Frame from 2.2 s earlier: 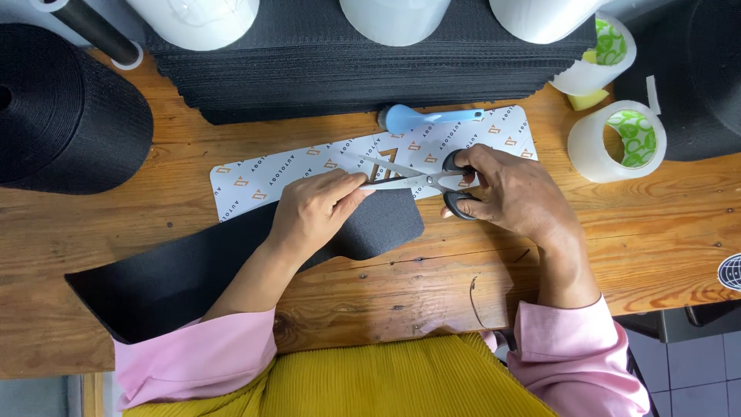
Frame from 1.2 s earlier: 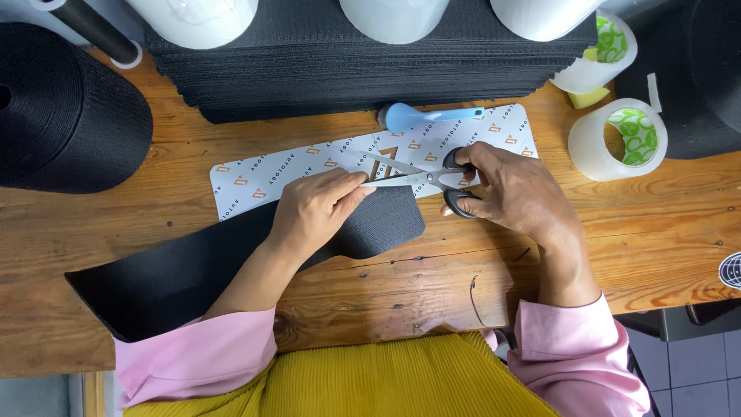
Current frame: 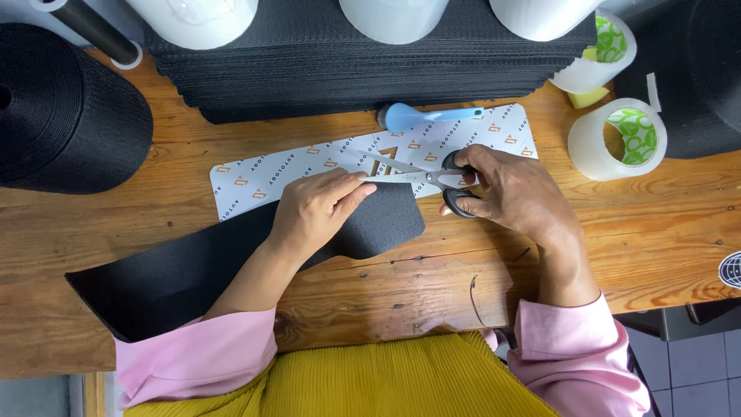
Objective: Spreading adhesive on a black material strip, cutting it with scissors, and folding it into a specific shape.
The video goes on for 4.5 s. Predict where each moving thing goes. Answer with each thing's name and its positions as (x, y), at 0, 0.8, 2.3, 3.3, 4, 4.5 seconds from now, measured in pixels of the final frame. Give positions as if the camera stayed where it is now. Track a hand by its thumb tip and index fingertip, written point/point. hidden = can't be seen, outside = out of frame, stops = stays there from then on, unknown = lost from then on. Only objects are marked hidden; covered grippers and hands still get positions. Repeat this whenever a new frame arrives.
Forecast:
black material strip: (237, 254) (239, 248) (243, 250) (249, 241) (248, 242) (254, 242)
black-handled scissors: (431, 176) (438, 151) (441, 195) stops
left hand: (370, 185)/(370, 179) (356, 173)/(360, 169) (373, 191)/(385, 176) (371, 190)/(375, 167) (369, 188)/(385, 168) (369, 188)/(382, 166)
right hand: (455, 203)/(453, 158) (469, 176)/(476, 145) (444, 140)/(425, 167) (406, 187)/(408, 184) (450, 154)/(418, 182) (444, 166)/(421, 176)

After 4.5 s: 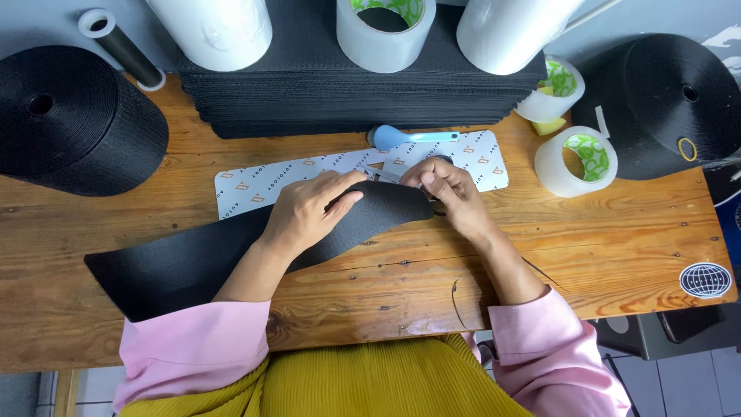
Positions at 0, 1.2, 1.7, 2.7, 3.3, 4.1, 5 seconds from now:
black material strip: (255, 236) (250, 241) (251, 239) (305, 228) (371, 176) (349, 183) (343, 178)
left hand: (360, 192)/(372, 171) (348, 185)/(355, 182) (352, 187)/(358, 183) (339, 194)/(339, 166) (236, 195)/(232, 178) (342, 227)/(354, 147) (339, 210)/(353, 169)
right hand: (426, 173)/(406, 184) (426, 187)/(410, 184) (416, 175)/(415, 174) (431, 160)/(431, 163) (513, 125)/(508, 126) (476, 134)/(474, 134) (413, 220)/(408, 148)

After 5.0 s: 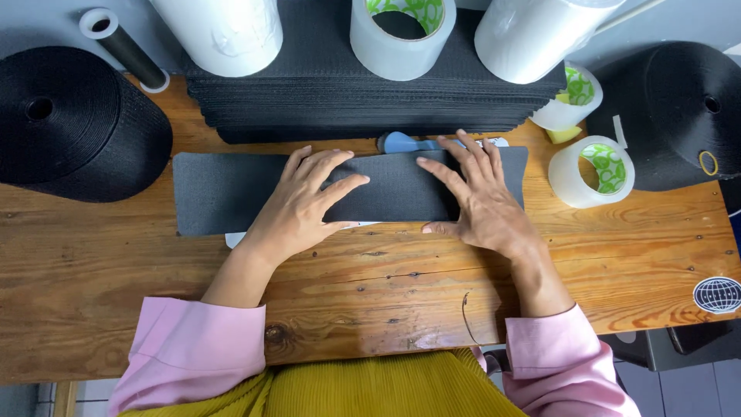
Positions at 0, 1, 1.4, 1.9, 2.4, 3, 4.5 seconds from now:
black material strip: (353, 189) (361, 182) (361, 185) (362, 186) (363, 186) (371, 194) (404, 171)
left hand: (348, 221)/(364, 180) (347, 198)/(347, 170) (347, 196)/(344, 176) (346, 192)/(342, 180) (347, 189)/(342, 186) (360, 201)/(358, 187) (319, 182)/(317, 161)
right hand: (424, 232)/(421, 159) (431, 194)/(436, 171) (432, 190)/(438, 174) (431, 187)/(433, 177) (433, 185)/(434, 176) (414, 211)/(413, 176) (452, 174)/(458, 162)

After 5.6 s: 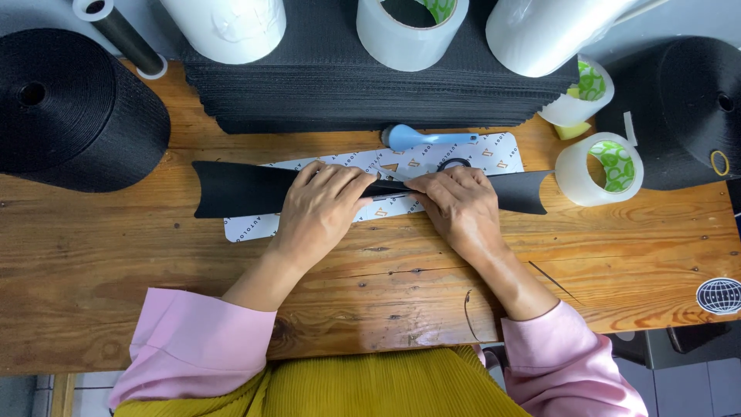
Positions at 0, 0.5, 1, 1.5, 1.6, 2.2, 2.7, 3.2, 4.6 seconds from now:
black material strip: (376, 188) (360, 179) (357, 177) (350, 175) (350, 175) (351, 178) (349, 172) stops
left hand: (371, 197)/(374, 178) (352, 186)/(350, 172) (350, 186)/(347, 172) (341, 183)/(341, 169) (341, 182)/(340, 172) (346, 181)/(341, 174) (335, 177)/(331, 168) stops
right hand: (416, 190)/(412, 183) (432, 192)/(433, 168) (436, 191)/(440, 167) (448, 190)/(454, 159) (447, 187)/(453, 164) (450, 180)/(455, 172) (464, 179)/(473, 157) (467, 174)/(477, 158) (468, 174)/(479, 144)

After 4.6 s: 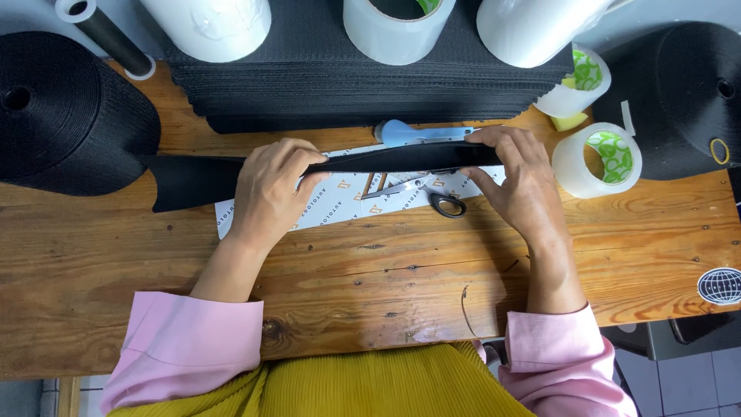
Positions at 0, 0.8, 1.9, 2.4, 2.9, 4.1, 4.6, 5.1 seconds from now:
black material strip: (342, 163) (343, 164) (349, 163) (356, 171) (357, 173) (347, 181) stops
left hand: (324, 172)/(323, 161) (329, 179)/(329, 149) (331, 179)/(326, 151) (334, 182)/(328, 162) (333, 184)/(326, 169) (338, 188)/(333, 175) (340, 188)/(332, 184) (339, 185)/(328, 184)
right hand: (461, 168)/(471, 137) (480, 154)/(496, 137) (473, 171)/(501, 121) (484, 157)/(507, 143) (489, 154)/(511, 147) (458, 187)/(472, 160) (467, 184)/(471, 173) (462, 178)/(466, 169)

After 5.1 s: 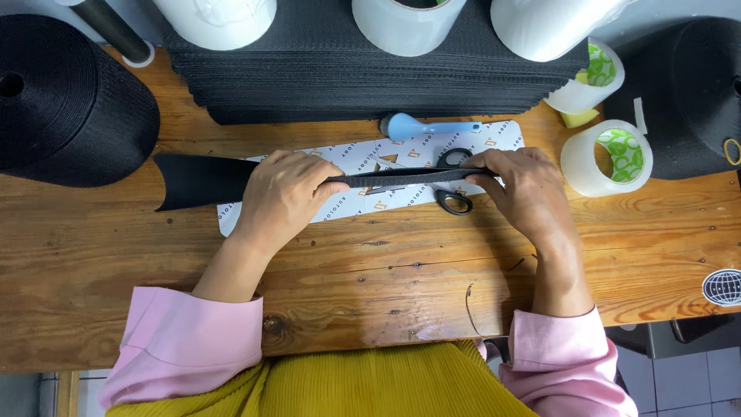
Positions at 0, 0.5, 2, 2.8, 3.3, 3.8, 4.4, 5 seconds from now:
black material strip: (351, 181) (352, 179) (388, 185) (413, 190) (425, 181) (424, 178) (430, 179) (430, 179)
left hand: (345, 182)/(334, 181) (344, 184)/(332, 186) (360, 198)/(361, 168) (363, 198)/(364, 183) (352, 196)/(350, 170) (342, 191)/(341, 171) (342, 191)/(341, 178) (344, 191)/(344, 183)
right hand: (471, 176)/(475, 167) (466, 186)/(465, 160) (443, 191)/(443, 179) (437, 211)/(437, 169) (444, 191)/(445, 175) (444, 187)/(447, 162) (447, 187)/(454, 172) (452, 185)/(456, 173)

